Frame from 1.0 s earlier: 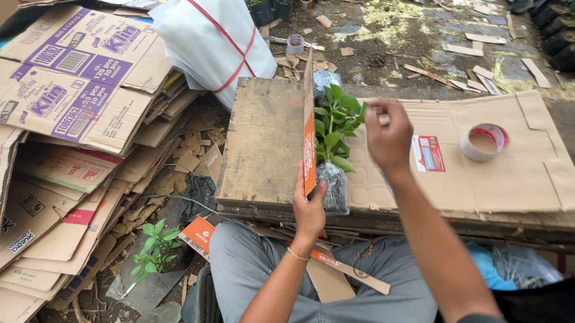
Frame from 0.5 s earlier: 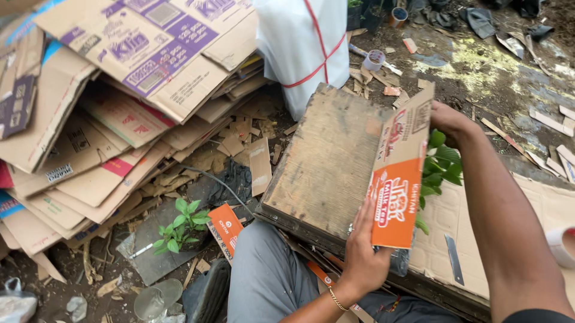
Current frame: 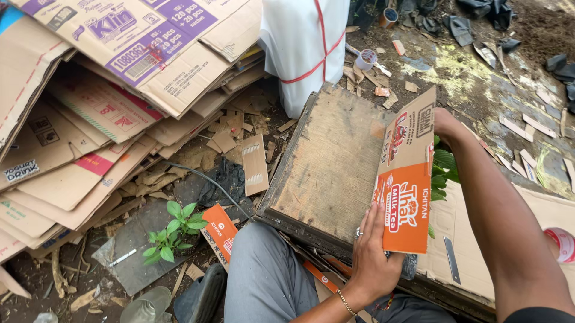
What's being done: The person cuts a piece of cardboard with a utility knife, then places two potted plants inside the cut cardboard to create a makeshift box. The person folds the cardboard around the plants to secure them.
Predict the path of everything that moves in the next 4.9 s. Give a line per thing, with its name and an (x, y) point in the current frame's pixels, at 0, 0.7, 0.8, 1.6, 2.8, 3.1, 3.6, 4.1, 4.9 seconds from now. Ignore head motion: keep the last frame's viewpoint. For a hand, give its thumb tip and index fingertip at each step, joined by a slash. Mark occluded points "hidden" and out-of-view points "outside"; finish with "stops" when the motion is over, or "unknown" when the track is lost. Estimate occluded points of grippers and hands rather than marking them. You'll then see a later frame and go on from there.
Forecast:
orange and brown Thai Milk Tea cardboard piece: (406, 172) (414, 171) (415, 174) (439, 202) (428, 194) (420, 189) (407, 189) (404, 187) (411, 188)
left hand: (408, 243)/(377, 204) (412, 240)/(387, 203) (409, 244)/(388, 205) (408, 253)/(425, 233) (396, 226)/(387, 203) (430, 133)/(426, 116) (441, 128)/(427, 123) (439, 128)/(427, 123) (441, 146)/(433, 115)
right hand: (415, 118)/(413, 119) (503, 181)/(506, 177) (446, 251)/(450, 243) (449, 266)/(416, 241) (437, 257)/(416, 249) (430, 252)/(413, 246) (422, 252)/(414, 238) stops

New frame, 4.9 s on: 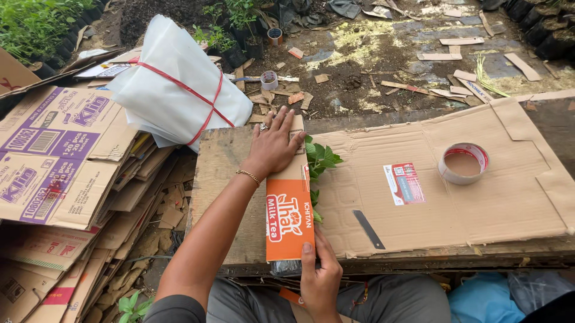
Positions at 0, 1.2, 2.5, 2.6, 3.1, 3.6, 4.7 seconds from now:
orange and brown Thai Milk Tea cardboard piece: (288, 184) (284, 183) (288, 177) (287, 178) (286, 181) (286, 181) (261, 181)
left hand: (302, 132)/(287, 108) (311, 275)/(290, 205) (307, 265)/(290, 202) (307, 266)/(291, 203) (306, 271)/(291, 206) (314, 277)/(289, 206) (276, 250)/(255, 210)
right hand: (308, 244)/(311, 229) (337, 232)/(309, 226) (313, 188)/(305, 180) (309, 188)/(302, 174) (301, 187)/(294, 168) (314, 169)/(302, 167) (322, 174)/(324, 169)

